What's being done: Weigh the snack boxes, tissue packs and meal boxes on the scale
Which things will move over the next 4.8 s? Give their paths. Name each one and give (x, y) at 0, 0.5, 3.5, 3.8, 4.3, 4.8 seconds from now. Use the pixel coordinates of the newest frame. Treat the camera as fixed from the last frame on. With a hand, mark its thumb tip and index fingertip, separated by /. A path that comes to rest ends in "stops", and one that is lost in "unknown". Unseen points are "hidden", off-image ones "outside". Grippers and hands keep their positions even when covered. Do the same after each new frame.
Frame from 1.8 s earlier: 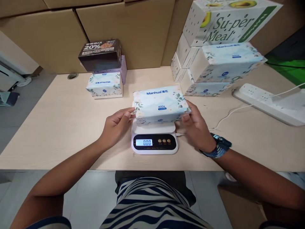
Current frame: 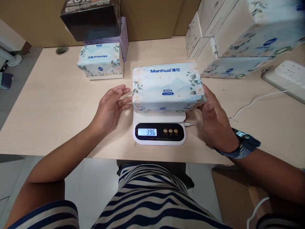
Manhua floral tissue pack: (168, 88) (168, 88) (77, 48) (82, 47) (73, 26) (73, 26)
left hand: (126, 88)/(128, 90) (124, 88)/(126, 88) (75, 59)/(71, 52) (79, 62)/(75, 56) (139, 74)/(114, 2) (132, 8)/(128, 9)
right hand: (202, 107)/(195, 79) (213, 107)/(194, 79) (88, 59)/(96, 14) (101, 74)/(107, 22) (236, 67)/(294, 17) outside

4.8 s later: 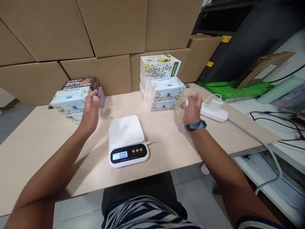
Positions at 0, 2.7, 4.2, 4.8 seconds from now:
Manhua floral tissue pack: (167, 88) (131, 123) (129, 124) (129, 124)
right hand: (187, 93)/(196, 88) (150, 123)/(147, 124) (156, 121)/(149, 119) (157, 120)/(148, 120)

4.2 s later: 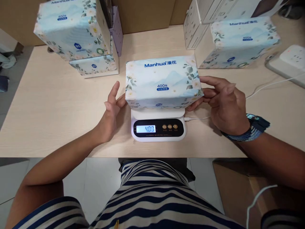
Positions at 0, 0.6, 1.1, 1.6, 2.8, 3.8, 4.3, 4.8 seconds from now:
Manhua floral tissue pack: (163, 83) (163, 83) (164, 83) (163, 83) (162, 83) hidden (87, 97) (91, 86)
left hand: (102, 101)/(120, 77) (104, 111)/(125, 81) (110, 114)/(124, 81) (114, 115)/(119, 77) (87, 87)/(96, 66) (31, 187)/outside (71, 93)/(61, 82) (79, 90)/(77, 77)
right hand: (227, 83)/(195, 78) (225, 80)/(195, 79) (227, 80)/(197, 79) (226, 81)/(197, 79) (253, 63)/(224, 64) unknown

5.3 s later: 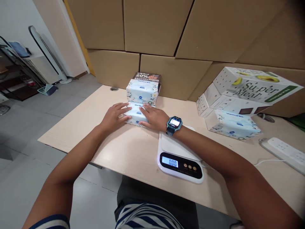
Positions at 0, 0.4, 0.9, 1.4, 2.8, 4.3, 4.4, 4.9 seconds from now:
Manhua floral tissue pack: (137, 114) (142, 111) stops
Manhua floral tissue pack: (233, 125) (233, 125) (241, 118) (249, 106) (191, 130) stops
left hand: (131, 117)/(132, 109) (130, 114)/(131, 106) (250, 114)/(218, 103) (237, 84)/(236, 87) (170, 126)/(177, 128) (166, 127)/(164, 120) stops
right hand: (139, 122)/(138, 108) (194, 126)/(193, 112) (281, 122)/(287, 110) (301, 153)/(292, 113) (249, 139)/(214, 133) (221, 143)/(218, 133) (222, 143)/(219, 132) (224, 144)/(222, 132)

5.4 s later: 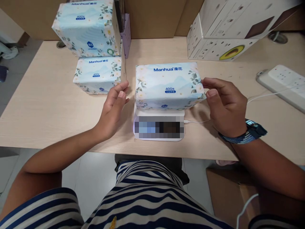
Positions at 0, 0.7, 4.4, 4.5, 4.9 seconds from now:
Manhua floral tissue pack: (169, 87) (164, 92) (78, 51) stops
avocado Super Meal box: outside outside hidden (168, 78) (163, 77)
left hand: (124, 91)/(129, 84) (144, 124)/(125, 75) unknown
right hand: (205, 92)/(201, 81) (188, 119)/(209, 76) unknown

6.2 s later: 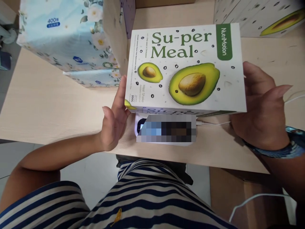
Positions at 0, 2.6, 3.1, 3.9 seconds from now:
avocado Super Meal box: (185, 69) (90, 120) stops
chocolate Super Meal box: hidden outside hidden (186, 96)

